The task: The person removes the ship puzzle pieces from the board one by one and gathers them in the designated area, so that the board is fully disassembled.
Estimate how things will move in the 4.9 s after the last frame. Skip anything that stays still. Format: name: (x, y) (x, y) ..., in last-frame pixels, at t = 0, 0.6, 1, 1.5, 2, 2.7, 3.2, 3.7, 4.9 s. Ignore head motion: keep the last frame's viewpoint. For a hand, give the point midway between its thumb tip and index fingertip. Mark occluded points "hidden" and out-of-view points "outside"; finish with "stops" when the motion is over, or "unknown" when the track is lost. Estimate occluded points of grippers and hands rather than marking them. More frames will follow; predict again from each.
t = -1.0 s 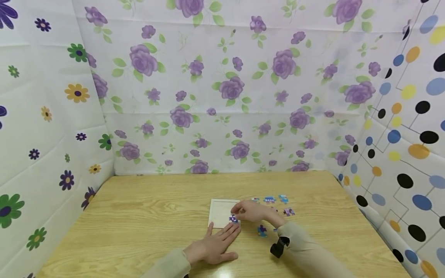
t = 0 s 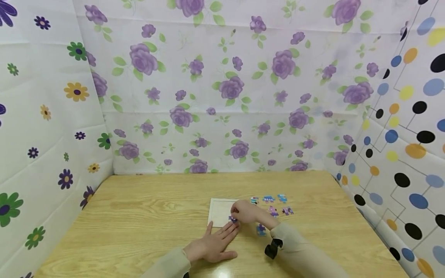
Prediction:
blue and purple puzzle piece: (233, 219) (235, 216) (243, 214) (253, 212) (263, 214) (279, 221) (288, 223) (294, 224) (295, 225)
right hand: (229, 213) (231, 208) (239, 206) (248, 205) (258, 207) (273, 212) (282, 214) (287, 216) (290, 219)

